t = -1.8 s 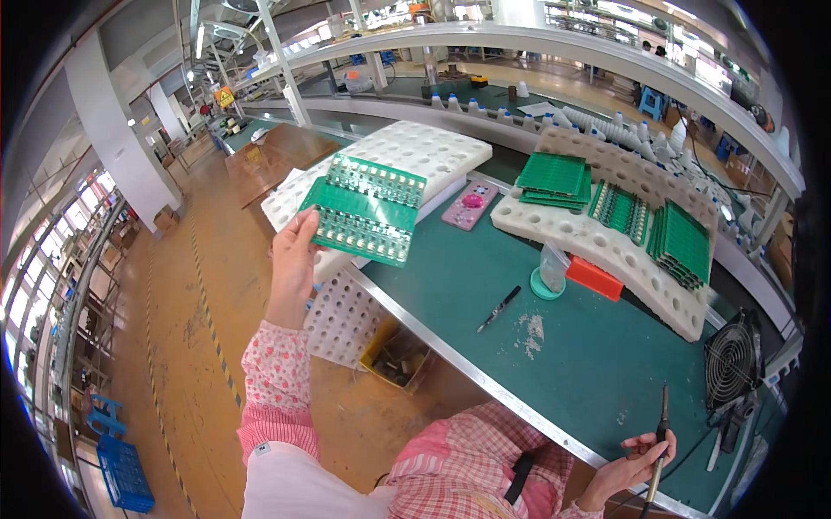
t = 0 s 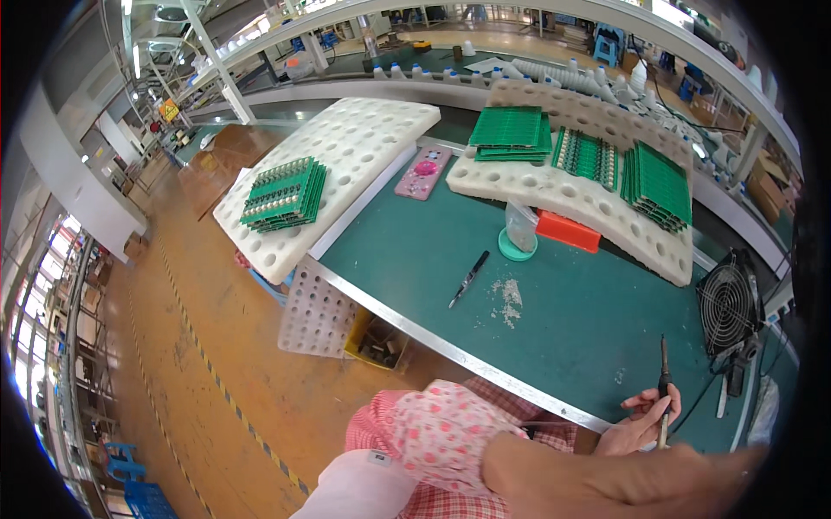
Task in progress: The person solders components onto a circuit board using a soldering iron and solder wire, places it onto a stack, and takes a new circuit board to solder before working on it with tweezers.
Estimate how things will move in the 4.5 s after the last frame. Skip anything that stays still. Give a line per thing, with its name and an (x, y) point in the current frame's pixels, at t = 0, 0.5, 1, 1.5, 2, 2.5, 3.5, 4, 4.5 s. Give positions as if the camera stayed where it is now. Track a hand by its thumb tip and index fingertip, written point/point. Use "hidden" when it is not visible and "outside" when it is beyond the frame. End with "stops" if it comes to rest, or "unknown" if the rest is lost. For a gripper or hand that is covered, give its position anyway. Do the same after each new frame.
green circuit board: (506, 127) (506, 127) (513, 125) (579, 205) (591, 358) (584, 346) (587, 351) (585, 349) (590, 353)
soldering iron: (663, 389) (658, 396) (653, 398) (641, 379) (651, 356) (622, 348) stops
solder wire: hidden (451, 275) (483, 296) (515, 317) (546, 338) (510, 362) (440, 266) (489, 323) (470, 317)
dark metal tweezers: (469, 279) (469, 279) (469, 279) (469, 279) (469, 279) (469, 279) (480, 266) (507, 324) (486, 323)
right hand: (669, 399)/(668, 385) (657, 406)/(658, 394) (652, 404)/(652, 396) (624, 375)/(644, 357) (625, 354)/(653, 334) (586, 376)/(601, 353) (591, 384)/(601, 353) (587, 382)/(604, 348) (593, 389)/(606, 354)

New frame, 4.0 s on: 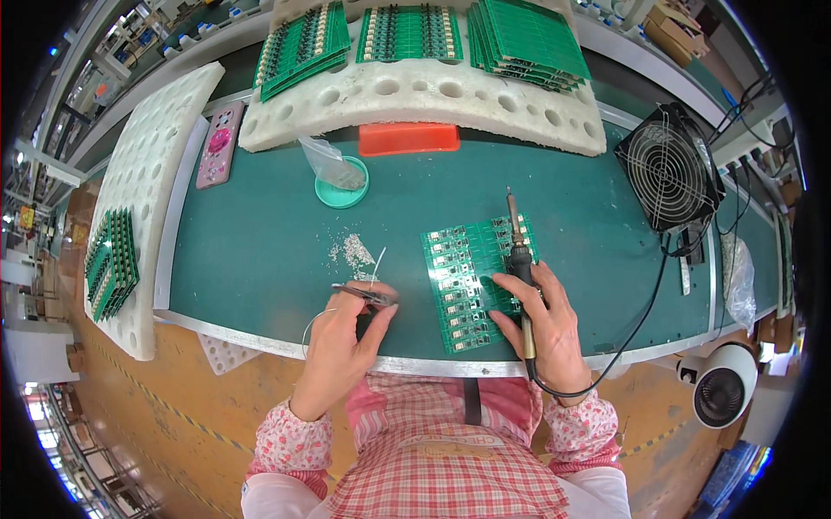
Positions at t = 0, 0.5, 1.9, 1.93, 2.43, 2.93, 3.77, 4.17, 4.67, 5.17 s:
soldering iron: (521, 266) (526, 269) (533, 273) (534, 273) (531, 272) (524, 263) (531, 279) (513, 277) (497, 266) (501, 281)
solder wire: (340, 305) (315, 311) (318, 310) (318, 310) (316, 308) (352, 280) (359, 287) stops
dark metal tweezers: (364, 295) (338, 305) (343, 300) (344, 300) (342, 297) (388, 263) (395, 274) stops
left hand: (388, 312)/(386, 298) (364, 307)/(361, 293) (362, 298)/(363, 286) (362, 297)/(363, 286) (363, 296)/(362, 288) (403, 269)/(405, 261) (409, 274)/(413, 262) stops
right hand: (498, 316)/(503, 276) (509, 321)/(508, 282) (507, 316)/(509, 285) (507, 317)/(510, 285) (507, 316)/(509, 284) (511, 312)/(508, 273) (512, 307)/(521, 282) (510, 303)/(517, 284) (508, 290)/(507, 270) (514, 286)/(510, 280)

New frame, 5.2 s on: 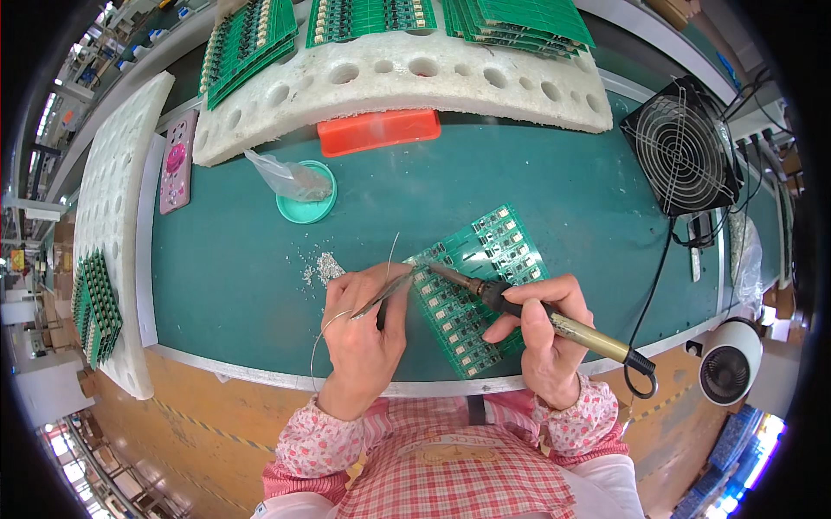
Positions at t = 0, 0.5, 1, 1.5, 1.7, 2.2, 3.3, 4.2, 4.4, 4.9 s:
soldering iron: (501, 297) (481, 304) (484, 310) (568, 277) (567, 300) (492, 300) (546, 260) stops
solder wire: (344, 313) (344, 314) (344, 312) (344, 310) (341, 307) (342, 313) (341, 309) (298, 324) stops
dark metal tweezers: (384, 293) (385, 293) (385, 291) (385, 288) (382, 286) (379, 293) (384, 287) (324, 310) stops
left hand: (396, 287)/(402, 272) (397, 286)/(401, 274) (398, 288)/(402, 271) (399, 284)/(402, 274) (396, 284)/(399, 275) (398, 288)/(400, 277) (396, 286)/(396, 278) (347, 304)/(343, 294) stops
right hand: (516, 303)/(512, 295) (483, 315)/(489, 300) (474, 330)/(485, 311) (548, 311)/(559, 288) (547, 329)/(565, 311) (498, 307)/(501, 296) (505, 323)/(533, 264) (509, 303)/(537, 244) (513, 307)/(538, 251) (507, 310)/(536, 251)

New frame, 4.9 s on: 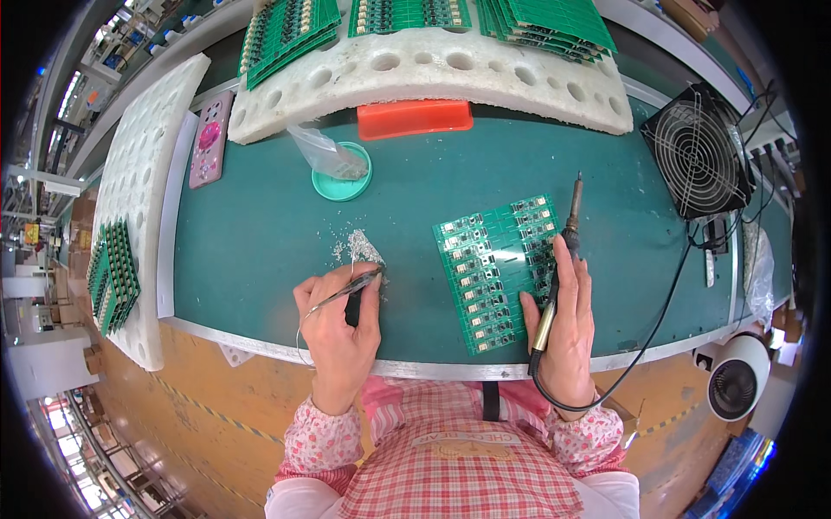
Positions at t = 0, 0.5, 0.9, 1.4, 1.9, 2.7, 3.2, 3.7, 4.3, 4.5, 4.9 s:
soldering iron: (567, 247) (567, 245) (573, 245) (561, 266) (550, 269) (547, 276) (538, 270) (540, 281) (516, 286) (511, 290) (528, 288)
solder wire: (323, 301) (324, 299) (329, 295) (376, 275) stops
dark metal tweezers: (347, 289) (346, 287) (351, 284) (414, 259) (415, 263) stops
left hand: (370, 285)/(369, 274) (371, 286)/(370, 274) (377, 282)/(376, 271) (431, 258)/(435, 249) stops
right hand: (528, 299)/(559, 240) (531, 298)/(561, 241) (533, 299)/(567, 242) (541, 302)/(559, 270) (536, 304)/(554, 272) (545, 304)/(560, 273) (549, 303)/(555, 268) (552, 307)/(557, 275) (517, 302)/(527, 279) (510, 311)/(521, 286) (524, 309)/(534, 285)

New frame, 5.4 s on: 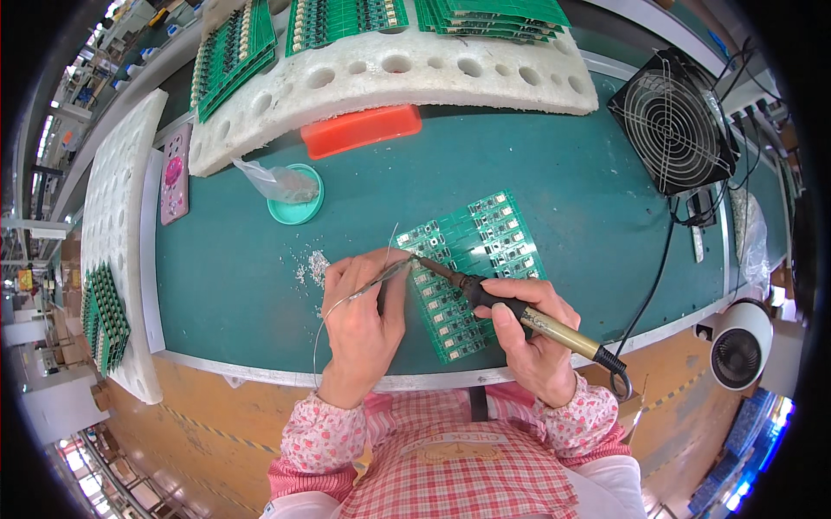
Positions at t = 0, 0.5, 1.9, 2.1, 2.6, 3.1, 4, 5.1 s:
soldering iron: (480, 292) (477, 307) (478, 291) (474, 298) (471, 296) (485, 295) (510, 291) (474, 294)
solder wire: (343, 298) (343, 298) (342, 299) (341, 300) (340, 301) (341, 302) (322, 312) (341, 303)
dark metal tweezers: (380, 278) (381, 276) (377, 282) (378, 283) (378, 282) (379, 282) (348, 295) (376, 286)
left hand: (397, 272)/(401, 261) (398, 270)/(401, 260) (393, 272)/(398, 260) (394, 273)/(399, 260) (394, 273)/(399, 260) (396, 274)/(401, 260) (368, 290)/(368, 281) (395, 281)/(399, 263)
right hand: (481, 311)/(487, 286) (481, 328)/(489, 302) (477, 309)/(486, 286) (476, 314)/(482, 292) (470, 315)/(480, 289) (485, 316)/(496, 291) (511, 308)/(519, 286) (472, 314)/(483, 289)

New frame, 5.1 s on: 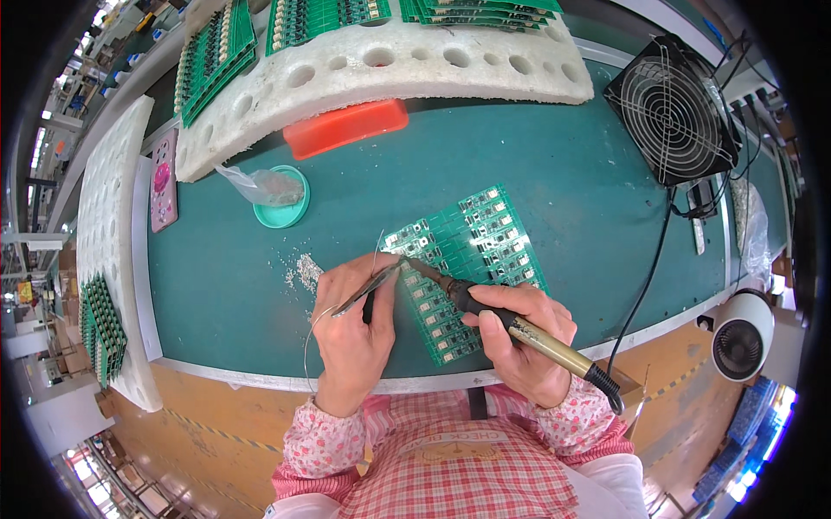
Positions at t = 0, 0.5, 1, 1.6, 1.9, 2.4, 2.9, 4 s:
soldering iron: (467, 296) (465, 296) (476, 306) (481, 304) (487, 300) (502, 292) (478, 296) (735, 232)
solder wire: (331, 308) (332, 309) (334, 310) (331, 310) (324, 306) (320, 303) (330, 298) (416, 323)
dark metal tweezers: (366, 288) (369, 289) (371, 288) (366, 285) (353, 285) (349, 276) (363, 276) (400, 308)
left hand: (386, 282)/(389, 264) (386, 280)/(388, 262) (387, 280)/(389, 264) (384, 280)/(385, 264) (381, 281)/(380, 268) (374, 272)/(374, 260) (384, 275)/(386, 258) (446, 316)/(452, 300)
right hand: (466, 316)/(477, 291) (465, 318)/(475, 292) (477, 323)/(487, 301) (482, 319)/(489, 300) (485, 319)/(497, 299) (502, 309)/(509, 288) (482, 308)/(486, 287) (747, 244)/(736, 228)

